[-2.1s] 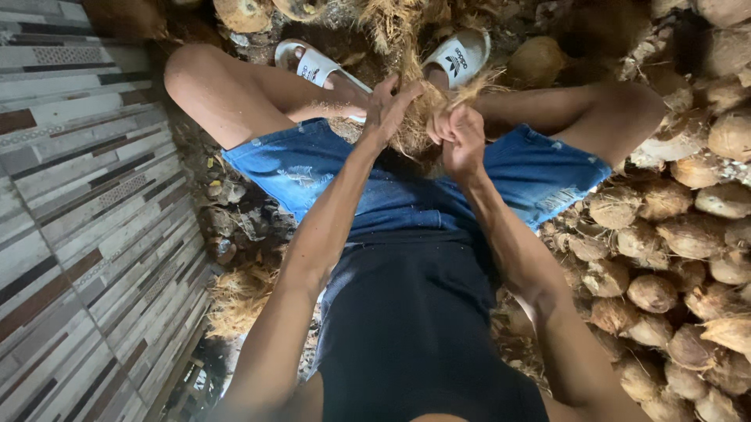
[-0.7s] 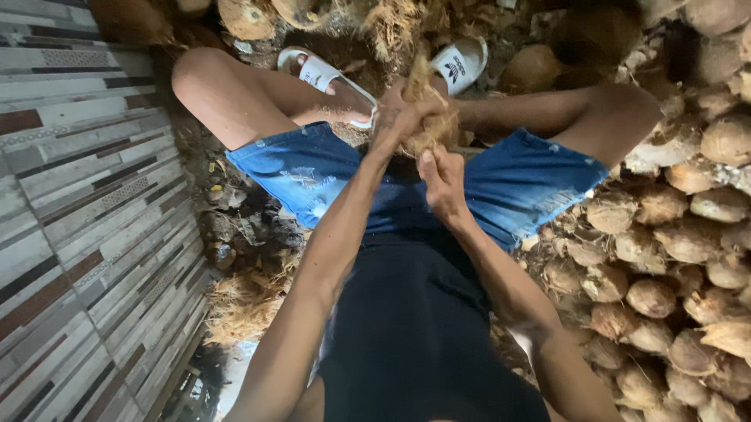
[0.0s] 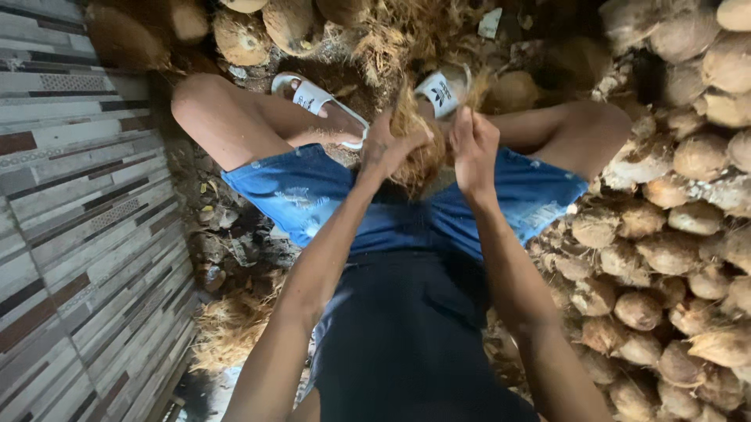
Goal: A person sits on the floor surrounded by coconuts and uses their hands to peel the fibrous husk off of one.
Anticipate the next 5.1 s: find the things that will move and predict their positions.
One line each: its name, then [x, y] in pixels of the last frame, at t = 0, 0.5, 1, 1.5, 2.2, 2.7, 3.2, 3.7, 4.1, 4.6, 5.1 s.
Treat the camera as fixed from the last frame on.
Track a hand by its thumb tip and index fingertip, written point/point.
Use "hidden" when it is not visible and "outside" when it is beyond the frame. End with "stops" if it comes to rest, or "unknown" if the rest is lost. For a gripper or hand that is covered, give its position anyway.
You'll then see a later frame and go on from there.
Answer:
fibrous brown coconut: [417, 155] [415, 145] [416, 134] [412, 121] [411, 117] [417, 131] [424, 141] [425, 171] stops
tuft of husk fibers: [474, 94] [448, 23] outside hidden hidden hidden hidden hidden hidden hidden hidden
left hand: [431, 139]/[408, 114] [430, 128]/[393, 111] [429, 132]/[395, 108] [428, 117]/[396, 103] [427, 114]/[395, 105] [432, 130]/[397, 112] [432, 173]/[407, 122] [421, 166]/[412, 142] [423, 119]/[450, 114] [428, 122]/[429, 105] [439, 129]/[443, 141]
right hand: [470, 106]/[464, 147] [447, 41]/[441, 79] [433, 10]/[436, 13] outside outside outside [411, 133]/[427, 101] [427, 146]/[427, 140] [428, 151]/[436, 166] [435, 144]/[450, 144] [447, 131]/[444, 158]

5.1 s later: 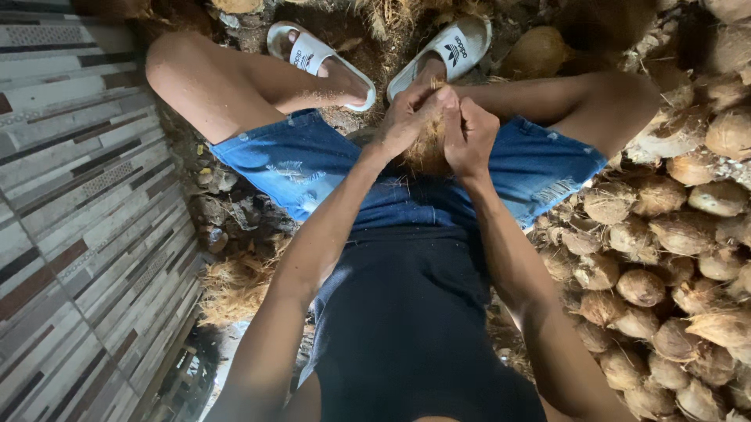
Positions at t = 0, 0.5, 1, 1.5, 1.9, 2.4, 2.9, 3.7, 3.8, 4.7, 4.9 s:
fibrous brown coconut: [432, 141] [440, 140] [438, 136] [431, 135] [437, 133] [437, 127] stops
left hand: [450, 95]/[454, 109] [459, 99]/[465, 91] [459, 101]/[456, 96] [452, 78]/[457, 107] [462, 78]/[431, 111] [445, 68]/[422, 103] [440, 73]/[418, 108] [430, 72]/[440, 102] [430, 74]/[450, 96] [444, 71]/[456, 92] [455, 77]/[450, 102]
right hand: [459, 99]/[453, 128] [471, 120]/[469, 149] [450, 103]/[450, 113] [449, 113]/[458, 143] [464, 113]/[468, 147] [431, 116]/[453, 92] [449, 98]/[448, 111] [453, 100]/[444, 108] [450, 105]/[439, 112] [439, 140]/[442, 152] [457, 126]/[445, 138]

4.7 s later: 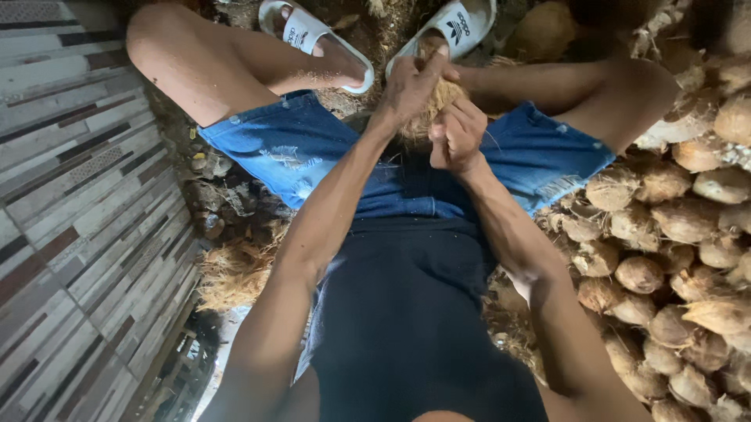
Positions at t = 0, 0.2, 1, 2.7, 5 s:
fibrous brown coconut: [433, 109] [431, 109] [426, 109] [428, 100] [430, 86]
left hand: [446, 51]/[458, 74] [457, 57]/[451, 85] [438, 53]/[452, 73] [442, 62]/[418, 86] [443, 43]/[425, 62]
right hand: [440, 126]/[443, 138] [458, 111]/[445, 123] [420, 148]/[427, 152] [453, 100]/[446, 125] [479, 144]/[461, 171]

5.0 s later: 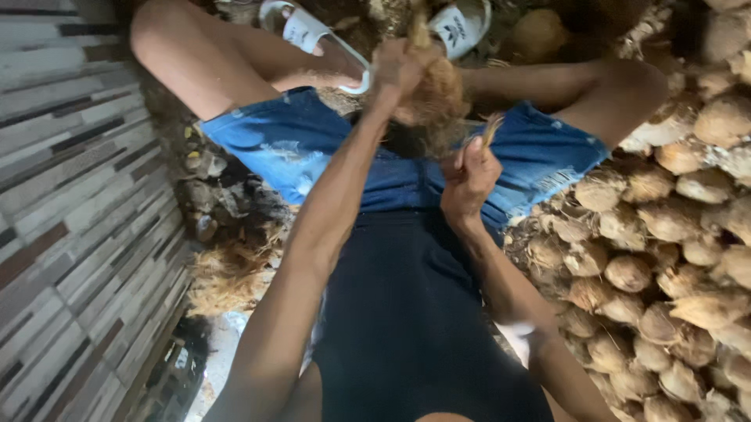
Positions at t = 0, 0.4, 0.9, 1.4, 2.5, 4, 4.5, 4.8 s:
fibrous brown coconut: [429, 93] [435, 100] [434, 105] [433, 106] [431, 84] [446, 112] [437, 122] [437, 121]
narrow strip of husk: [489, 130] [527, 167] [587, 125] outside hidden hidden hidden hidden
left hand: [443, 51]/[424, 70] [447, 57]/[442, 64] [448, 65]/[433, 67] [444, 72]/[410, 69] [443, 60]/[425, 66] [461, 85]/[438, 70] [437, 87]/[438, 67] [444, 79]/[445, 65]
right hand: [480, 143]/[462, 170] [515, 181]/[497, 208] [584, 137]/[553, 160] outside/[510, 32] outside [466, 64]/[461, 52] [458, 73]/[458, 59] [466, 72]/[462, 63]

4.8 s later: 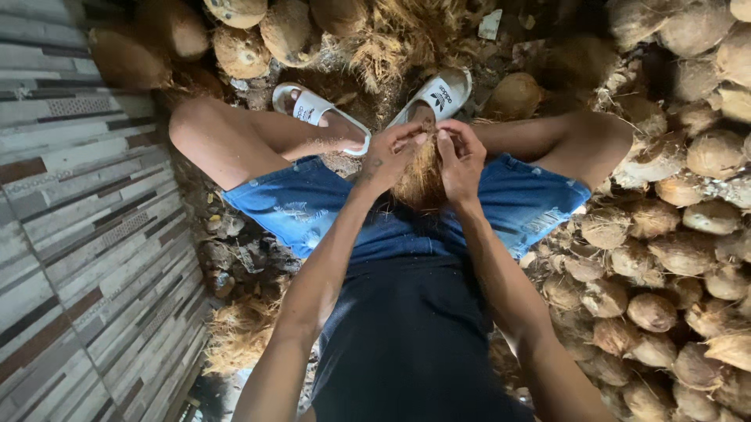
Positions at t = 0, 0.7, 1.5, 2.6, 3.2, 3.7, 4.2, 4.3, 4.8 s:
small clump of husk fibers: hidden hidden hidden hidden hidden hidden [439, 156] [435, 151] [425, 163]
left hand: [423, 138]/[424, 126] [417, 133]/[426, 124] [424, 132]/[433, 122] [419, 120]/[424, 138] [427, 125]/[417, 151] [426, 121]/[408, 145] [435, 144]/[425, 147] [428, 147]/[417, 151] [424, 135]/[414, 158]
right hand: [442, 131]/[437, 124] [427, 140]/[434, 139] [448, 142]/[442, 143] [440, 148]/[430, 164] [429, 139]/[432, 150] [431, 146]/[435, 167] [416, 157]/[440, 163] [410, 157]/[442, 165] [421, 169]/[427, 182]

